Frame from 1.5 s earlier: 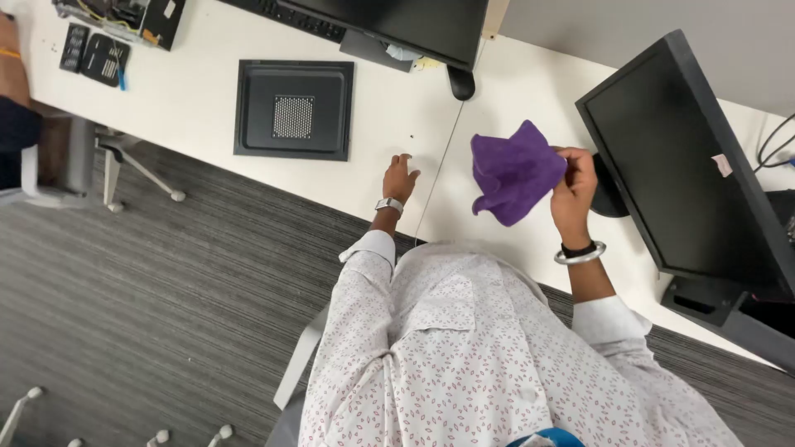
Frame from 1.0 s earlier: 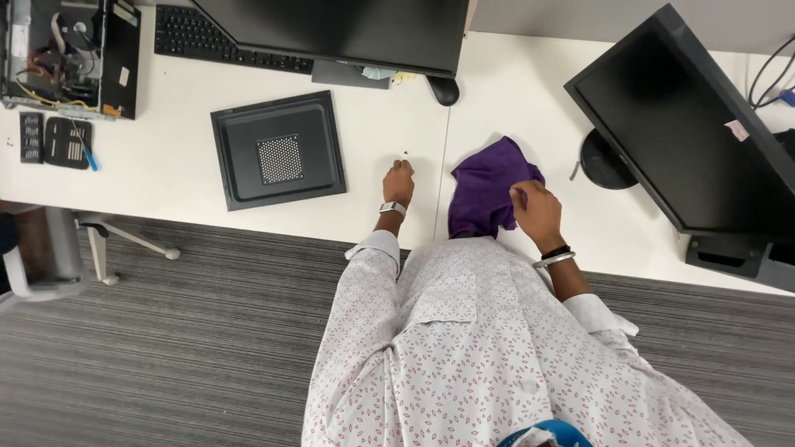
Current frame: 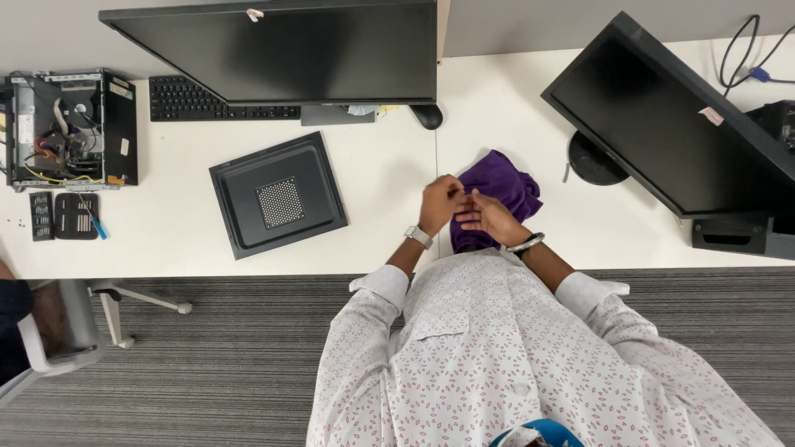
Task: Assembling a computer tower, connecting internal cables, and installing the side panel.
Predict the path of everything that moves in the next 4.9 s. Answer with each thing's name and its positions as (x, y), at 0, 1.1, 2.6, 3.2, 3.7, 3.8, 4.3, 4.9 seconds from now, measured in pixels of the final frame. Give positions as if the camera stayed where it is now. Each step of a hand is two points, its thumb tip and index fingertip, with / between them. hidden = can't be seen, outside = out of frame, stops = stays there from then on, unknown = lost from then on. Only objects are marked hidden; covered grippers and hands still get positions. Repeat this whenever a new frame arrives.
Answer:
black vented side panel: (278, 195) (282, 198) (287, 193) (552, 147) (783, 176) outside outside outside
left hand: (461, 190)/(458, 187) (343, 203)/(333, 203) (284, 229)/(278, 234) (396, 178)/(403, 171) (566, 162)/(565, 157) (608, 182)/(606, 175) outside outside
right hand: (471, 191)/(458, 202) (500, 201)/(495, 218) (502, 213)/(499, 220) (593, 203)/(548, 202) (721, 274)/(690, 260) (767, 284)/(734, 274) outside outside

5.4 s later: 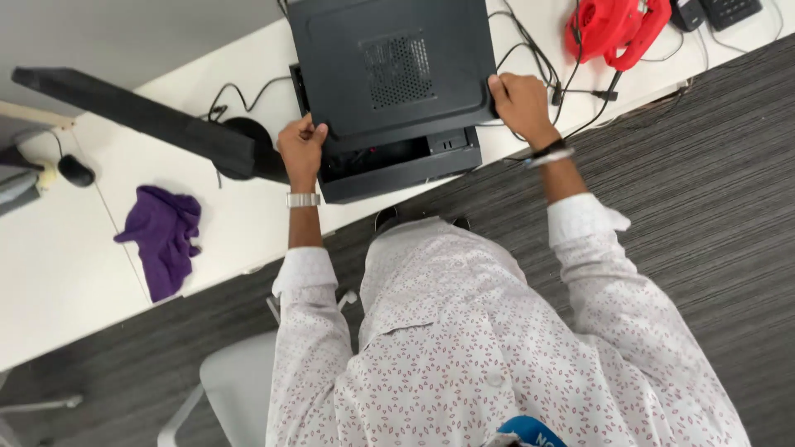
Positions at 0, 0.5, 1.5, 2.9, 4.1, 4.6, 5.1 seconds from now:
black vented side panel: (394, 62) (396, 76) (696, 26) outside outside stops
open black computer tower case: (388, 139) (388, 139) (388, 139) (406, 100) (364, 120) (405, 105) (405, 105)
left hand: (328, 127)/(317, 114) (330, 136)/(318, 119) (472, 114)/(451, 97) (442, 148)/(409, 145) (330, 147)/(316, 141) (360, 79)/(361, 75) (363, 72)/(365, 77)
right hand: (490, 76)/(504, 95) (476, 90)/(489, 108) (734, 75)/(704, 87) (646, 20)/(628, 44) (519, 22)/(528, 16) (476, 76)/(489, 74) (505, 84)/(512, 90)

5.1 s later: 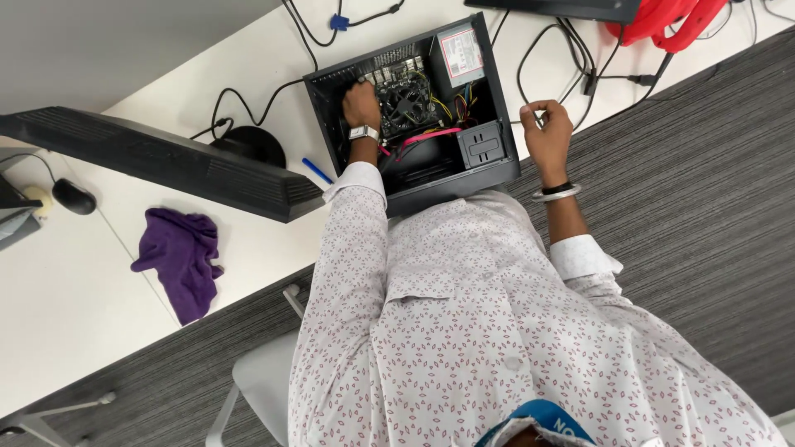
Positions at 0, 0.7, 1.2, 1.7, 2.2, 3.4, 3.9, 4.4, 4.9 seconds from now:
open black computer tower case: (411, 118) (395, 126) (399, 123) (396, 124) (393, 130) (387, 119) stops
red SATA cable: (429, 135) (429, 135) (429, 135) (429, 135) (429, 135) (429, 135) (429, 135) (427, 109) (420, 98)
left hand: (365, 91)/(368, 95) (430, 118)/(415, 132) (430, 116)/(430, 121) (397, 87)/(393, 78) (389, 89)/(389, 86) (446, 105)/(439, 108) (425, 115)/(417, 109) (420, 113)/(420, 111) (405, 99)/(404, 96)
right hand: (523, 108)/(530, 112) (476, 116)/(487, 109) (483, 116)/(493, 109) (485, 113)/(494, 107) (481, 115)/(491, 108) (475, 109)/(484, 102) (473, 110)/(483, 103) (473, 108)/(483, 103) (474, 108)/(485, 95)

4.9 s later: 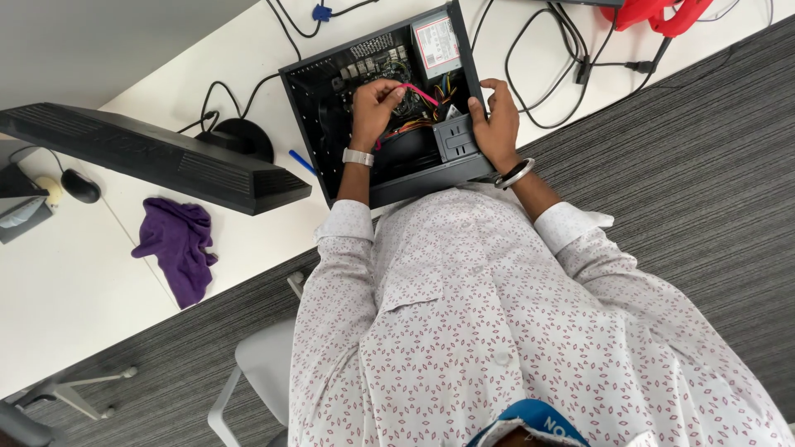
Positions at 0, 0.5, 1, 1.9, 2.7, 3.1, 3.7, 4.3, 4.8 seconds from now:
open black computer tower case: (388, 108) (388, 108) (386, 111) (373, 128) (393, 114) (405, 108) (393, 113) (372, 120) (372, 126)
red SATA cable: (415, 89) (428, 101) (430, 119) (360, 154) (360, 154) (360, 154) (360, 154) (360, 154) (346, 154)
left hand: (402, 90)/(402, 87) (418, 100)/(421, 94) (432, 125)/(434, 118) (376, 200)/(359, 205) (330, 134)/(313, 115) (340, 79)/(325, 52) (363, 182)/(317, 177) (305, 154)/(284, 123) (349, 145)/(336, 122)
right hand: (472, 98)/(483, 85) (473, 99)/(484, 86) (469, 99)/(481, 88) (427, 49)/(438, 39) (469, 173)/(487, 179) (425, 207)/(442, 219) (487, 73)/(502, 84) (463, 154)/(482, 166) (460, 134)/(474, 136)

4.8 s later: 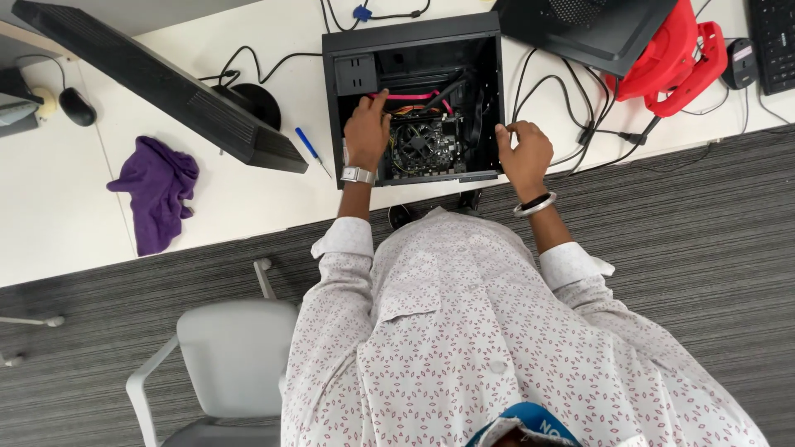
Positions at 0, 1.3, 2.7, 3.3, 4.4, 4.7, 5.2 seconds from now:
red SATA cable: (407, 96) (399, 128) (395, 120) (422, 98) (431, 96) (431, 94) (440, 87)
SSD with white label: hidden hidden (351, 105) (363, 117) (373, 118) stops
left hand: (387, 114)/(381, 88) (397, 142)/(398, 141) (352, 133)/(351, 126) (359, 113)/(340, 98) (380, 136)/(376, 96) (381, 136)/(377, 94) (386, 135)/(383, 93)
right hand: (498, 125)/(510, 132) (482, 124)/(491, 132) (374, 115)/(380, 122) (395, 127)/(395, 124) (400, 118)/(402, 116) stops

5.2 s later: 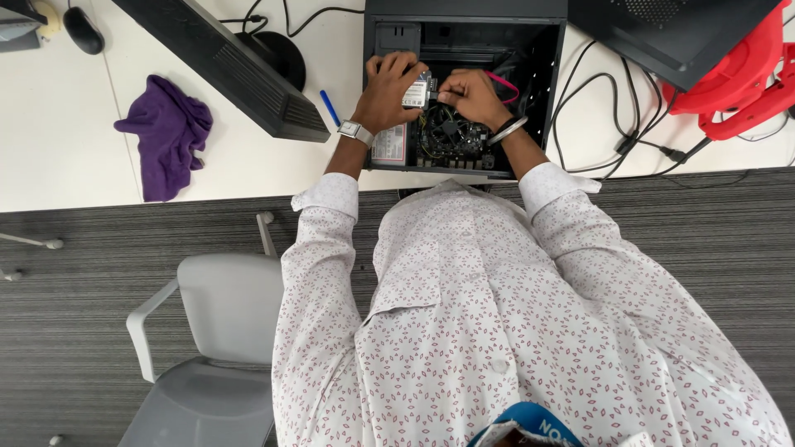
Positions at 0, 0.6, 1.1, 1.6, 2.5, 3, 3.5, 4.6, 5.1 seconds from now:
red SATA cable: (501, 81) (500, 86) (496, 86) (490, 96) (497, 86) (492, 89) (448, 93) (441, 79) (441, 76)
SSD with white label: (411, 91) (411, 96) (402, 93) (400, 78) (399, 96) (396, 93) (389, 85) hidden hidden
left hand: (419, 117)/(424, 71) (420, 120)/(428, 70) (374, 81)/(375, 77) (384, 73)/(372, 51) (381, 110)/(368, 96) (386, 110)/(383, 109) (387, 105)/(383, 117) (367, 108)/(368, 108) (370, 109)/(371, 108)
right hand: (438, 98)/(441, 96) (437, 104)/(441, 101) (432, 102)/(437, 104) (428, 101)/(430, 106) (433, 108)/(438, 105) (425, 106)/(430, 100) (411, 96)/(414, 93) (415, 83)/(422, 77) (414, 80)/(421, 61)

